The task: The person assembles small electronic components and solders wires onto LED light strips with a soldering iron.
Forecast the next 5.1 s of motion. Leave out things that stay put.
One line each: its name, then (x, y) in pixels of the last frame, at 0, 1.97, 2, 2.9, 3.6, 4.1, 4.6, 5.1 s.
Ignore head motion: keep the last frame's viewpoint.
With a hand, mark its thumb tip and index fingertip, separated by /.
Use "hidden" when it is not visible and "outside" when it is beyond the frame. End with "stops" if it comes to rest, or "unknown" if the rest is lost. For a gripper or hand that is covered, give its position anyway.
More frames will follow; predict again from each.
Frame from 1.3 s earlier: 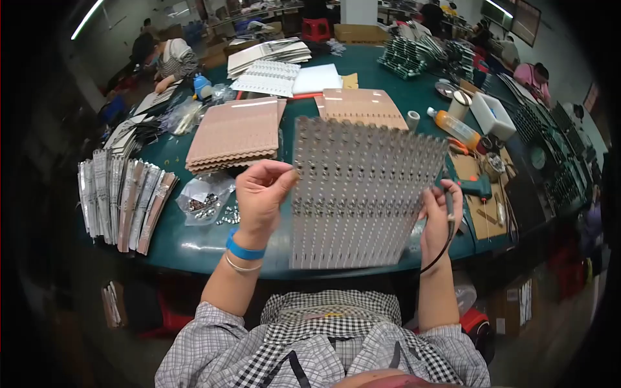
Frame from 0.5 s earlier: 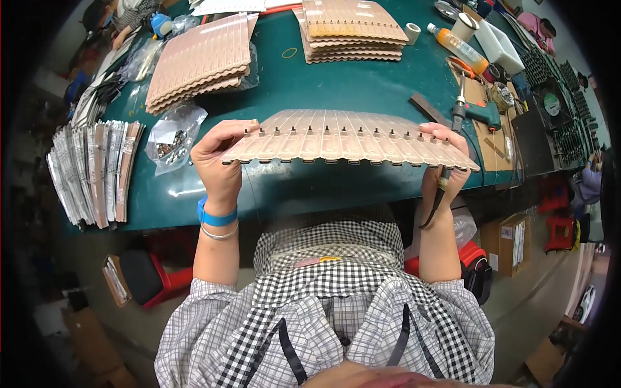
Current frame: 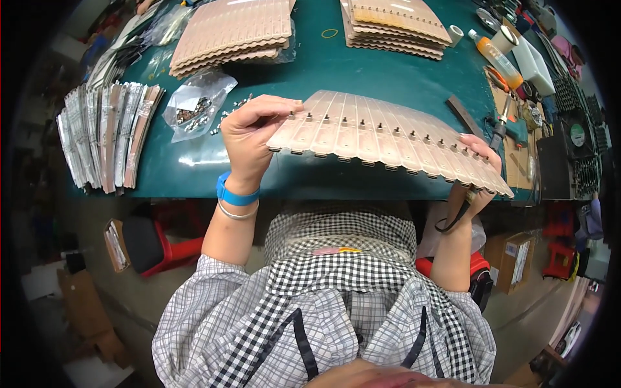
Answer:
pink LED strip panel with soldered components: (378, 134) (441, 115) (440, 113) (383, 186) (375, 191) (387, 170) (389, 67) (427, 41)
soldering iron: (497, 138) (526, 208) (550, 228) (492, 130) (489, 131) (468, 150) (444, 170) (513, 149)
left hand: (293, 118)/(291, 109) (375, 131)/(395, 120) (370, 129)/(389, 119) (305, 138)/(301, 133) (298, 142)/(294, 137) (299, 139)/(299, 137) (426, 148)/(401, 155) (490, 155)/(482, 137)
right hand: (475, 163)/(476, 145) (503, 172)/(515, 179) (520, 185)/(533, 196) (476, 167)/(481, 139) (471, 168)/(474, 139) (487, 142)/(503, 119) (380, 188)/(435, 160) (491, 151)/(504, 135)

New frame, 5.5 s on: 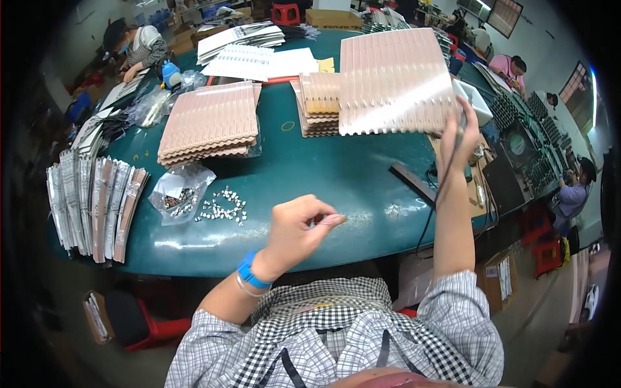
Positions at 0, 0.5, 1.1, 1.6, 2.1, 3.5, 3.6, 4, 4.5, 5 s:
pink LED strip panel with soldered components: (396, 83) (349, 82) (341, 91) stops
soldering iron: (421, 134) (398, 96) (394, 94) (451, 185) (471, 212) (424, 197) stops
pink LED strip panel: (211, 116) (211, 116) (211, 116) (211, 116) (211, 116) (212, 119) (211, 119) (214, 114) (313, 148) (358, 215)
single narrow pink LED strip: hidden hidden hidden hidden hidden hidden hidden (169, 122) (161, 117) (290, 209)
left hand: (341, 217)/(337, 216) (141, 185)/(148, 183) (168, 154)/(162, 150) (158, 153)/(150, 152) (146, 149)/(144, 149) (173, 149)/(171, 154) (172, 149)/(170, 155) (164, 143)/(164, 149) (150, 159)/(153, 161) (275, 256)/(275, 259)
right hand: (452, 110)/(457, 96) (394, 89)/(395, 82) (390, 97)/(387, 88) (448, 200)/(442, 190) (468, 225)/(466, 218) (260, 128)/(264, 133) (259, 129)/(264, 133) (264, 114)/(264, 116) (402, 184)/(404, 180) (423, 252)/(426, 247)

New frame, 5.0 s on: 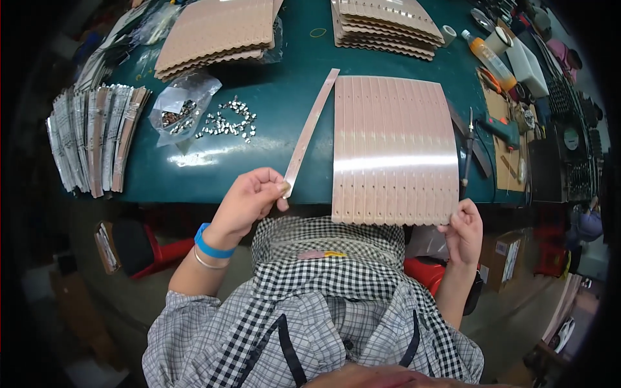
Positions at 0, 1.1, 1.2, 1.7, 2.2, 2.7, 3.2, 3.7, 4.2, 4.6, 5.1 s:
pink LED strip panel: (394, 150) (357, 138) (359, 143) stops
small silver capacitor: hidden hidden hidden hidden (352, 201) (396, 180) (421, 172) (414, 174) (417, 173) hidden hidden
small silver capacitor: hidden hidden hidden hidden hidden hidden hidden hidden hidden (342, 180) (418, 178)
left hand: (285, 184)/(286, 187) (256, 131)/(248, 129) (257, 131)/(250, 129) (294, 155)/(293, 146) (348, 205)/(344, 173) (323, 188)/(321, 174) (290, 164)/(277, 169) (244, 135)/(237, 130) (235, 132)/(231, 132) (328, 181)/(331, 164) (255, 143)/(248, 135)
right hand: (455, 213)/(458, 207) (416, 196)/(431, 194) (407, 195)/(428, 172) (398, 201)/(408, 173) (356, 203)/(352, 192) (398, 185)/(403, 179) (426, 174)/(429, 170) (421, 174)/(425, 174) (431, 175)/(433, 165) (349, 193)/(352, 183) (423, 178)/(426, 173)

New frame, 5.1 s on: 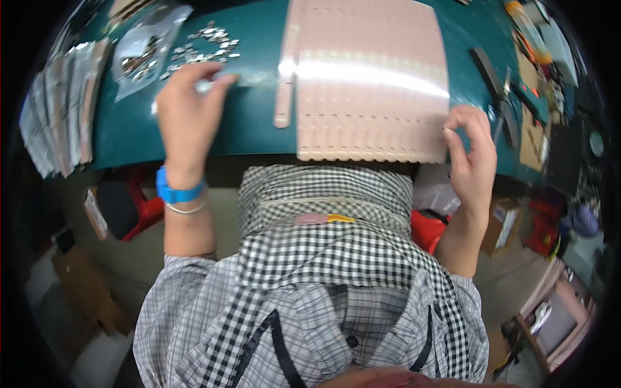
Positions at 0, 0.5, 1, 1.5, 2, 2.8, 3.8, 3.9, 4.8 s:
small silver capacitor: hidden hidden hidden (368, 138) (439, 122) (422, 120) (421, 122) (421, 122) hidden
left hand: (229, 78)/(220, 68) (222, 76)/(219, 75) (269, 99)/(278, 92) (360, 126)/(370, 133) (232, 59)/(229, 49) (231, 61)/(230, 53) (325, 133)/(339, 126) (327, 138)/(343, 131) (363, 137)/(380, 129)
right hand: (448, 131)/(454, 126) (443, 124)/(446, 120) (435, 122)/(440, 118) (383, 152)/(395, 143) (447, 125)/(452, 120) (428, 121)/(432, 116) (435, 124)/(438, 121) (434, 124)/(437, 121) (376, 149)/(388, 139)

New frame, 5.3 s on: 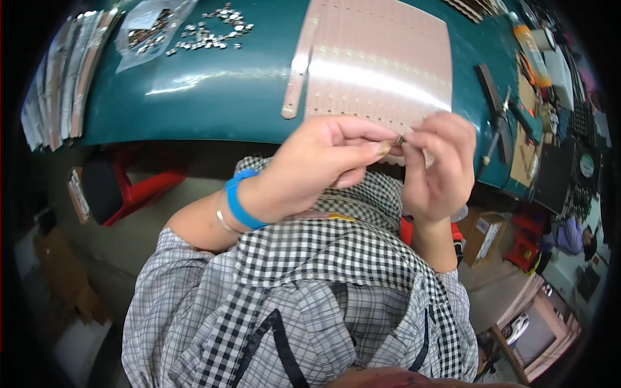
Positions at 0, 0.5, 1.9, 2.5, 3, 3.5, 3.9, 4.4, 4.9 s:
small silver capacitor: (400, 141) (419, 128) hidden hidden hidden hidden hidden hidden hidden
left hand: (384, 147)/(400, 136) (236, 47)/(234, 37) (366, 154)/(370, 139) (256, 28)/(250, 22) (247, 28)/(237, 22) (241, 23)/(238, 15) (268, 58)/(271, 46) (338, 131)/(345, 116) (372, 146)/(381, 133)
right hand: (407, 138)/(415, 133) (429, 130)/(431, 123) (383, 149)/(392, 143) (427, 125)/(430, 118) (419, 127)/(421, 121) (421, 129)/(421, 121) (422, 129)/(420, 121) (423, 131)/(425, 124) (380, 155)/(392, 146)

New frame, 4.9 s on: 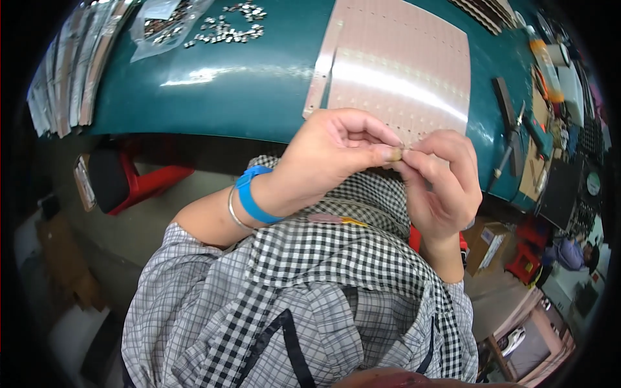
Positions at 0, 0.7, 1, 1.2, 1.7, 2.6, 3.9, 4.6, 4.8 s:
left hand: (391, 152)/(399, 140) (265, 26)/(258, 16) (264, 35)/(254, 28) (266, 35)/(260, 23) (264, 36)/(257, 33) (301, 68)/(306, 57) (365, 139)/(372, 127) (281, 39)/(280, 25) (276, 43)/(270, 36)
right hand: (397, 161)/(411, 154) (436, 134)/(441, 129) (425, 133)/(428, 128) (424, 134)/(428, 127) (423, 134)/(427, 127) (426, 132)/(428, 127) (398, 148)/(404, 138) (425, 130)/(427, 126) (416, 131)/(419, 126)

